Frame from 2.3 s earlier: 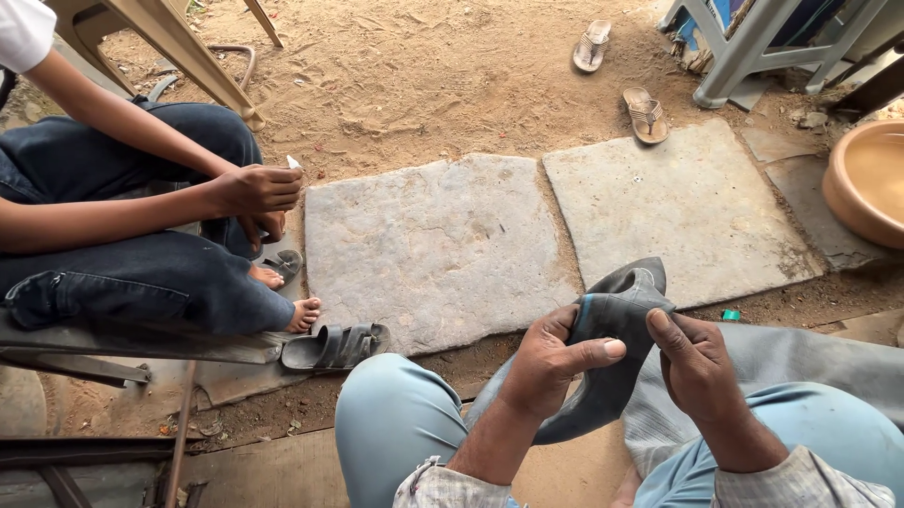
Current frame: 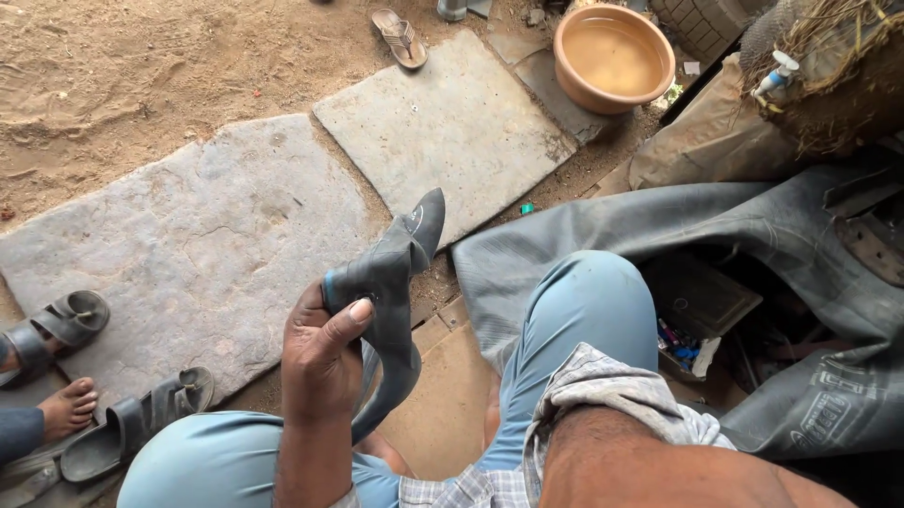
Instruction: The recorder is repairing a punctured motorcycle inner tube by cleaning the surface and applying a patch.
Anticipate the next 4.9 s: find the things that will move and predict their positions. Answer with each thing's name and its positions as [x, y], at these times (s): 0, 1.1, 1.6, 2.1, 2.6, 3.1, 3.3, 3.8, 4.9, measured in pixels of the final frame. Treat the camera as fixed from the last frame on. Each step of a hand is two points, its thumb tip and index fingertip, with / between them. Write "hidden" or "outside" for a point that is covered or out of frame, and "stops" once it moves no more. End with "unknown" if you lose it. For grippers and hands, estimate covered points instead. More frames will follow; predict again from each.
black rubber inner tube: [384, 299] [400, 304] [437, 290] [472, 302] [475, 303] [456, 300] [457, 299] [460, 299] [412, 290]
left hand: [359, 308]/[362, 277] [395, 322]/[392, 291] [456, 338]/[444, 286] [490, 387]/[475, 309] [494, 383]/[478, 308] [483, 368]/[466, 306] [485, 369]/[471, 311] [484, 362]/[469, 305] [368, 299]/[410, 267]
right hand: outside [438, 291]/[416, 312] [472, 276]/[450, 294] [509, 300]/[477, 318] [512, 302]/[480, 318] [501, 280]/[501, 310] [504, 278]/[509, 313] [501, 272]/[519, 305] [444, 303]/[447, 267]

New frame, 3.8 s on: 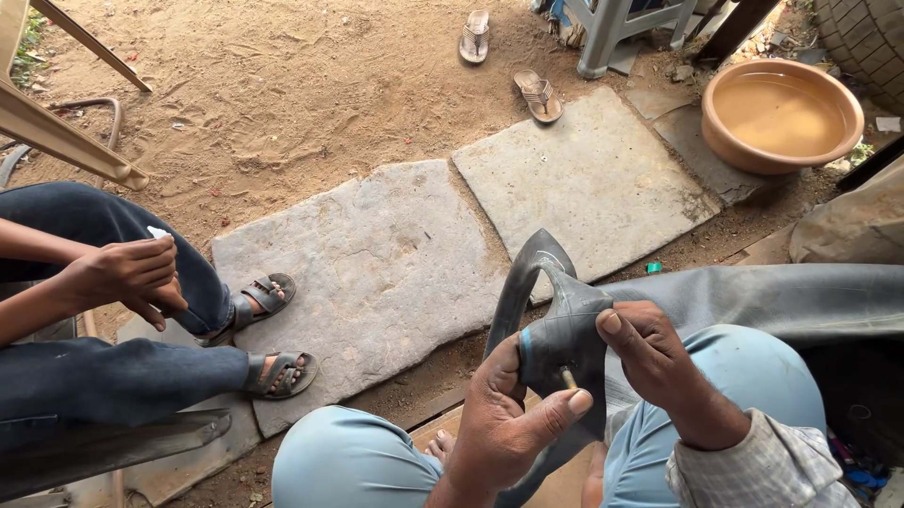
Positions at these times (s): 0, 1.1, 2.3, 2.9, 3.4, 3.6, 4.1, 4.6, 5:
black rubber inner tube: [564, 336] [519, 320] [476, 338] [460, 344] [463, 339] [467, 342] [453, 339] [457, 338] [476, 320]
left hand: [581, 398]/[573, 342] [481, 321]/[520, 298] [439, 297]/[444, 285] [418, 301]/[407, 295] [425, 304]/[419, 299] [428, 307]/[422, 301] [403, 298]/[396, 292] [408, 298]/[406, 293] [453, 328]/[486, 286]
right hand: [608, 317]/[623, 352] [548, 336]/[555, 303] [545, 363]/[546, 352] [532, 367]/[527, 346] [525, 354]/[520, 320] [523, 351]/[519, 329] [526, 362]/[526, 344] [527, 361]/[527, 344] [544, 325]/[547, 314]

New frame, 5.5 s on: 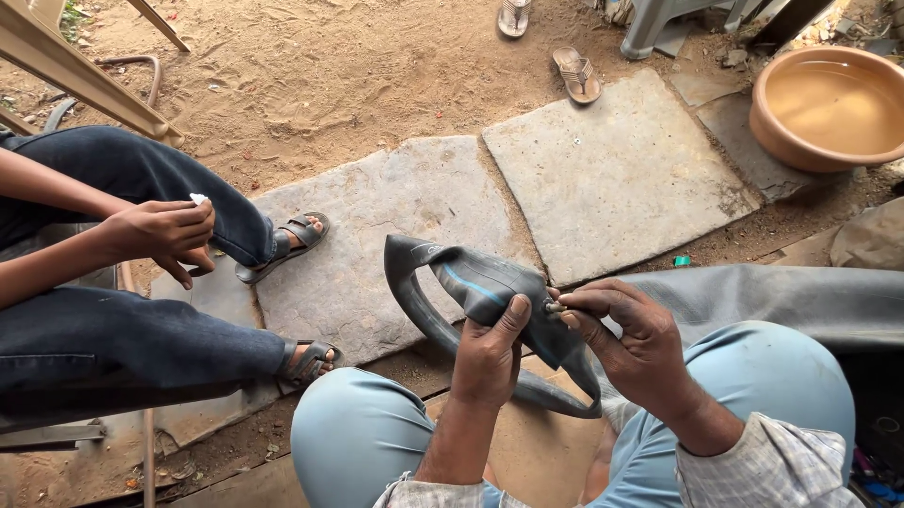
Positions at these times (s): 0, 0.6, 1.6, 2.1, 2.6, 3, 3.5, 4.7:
left hand: [521, 301]/[536, 287] [527, 305]/[534, 291] [523, 305]/[525, 292] [526, 311]/[525, 296] [528, 313]/[528, 298] stops

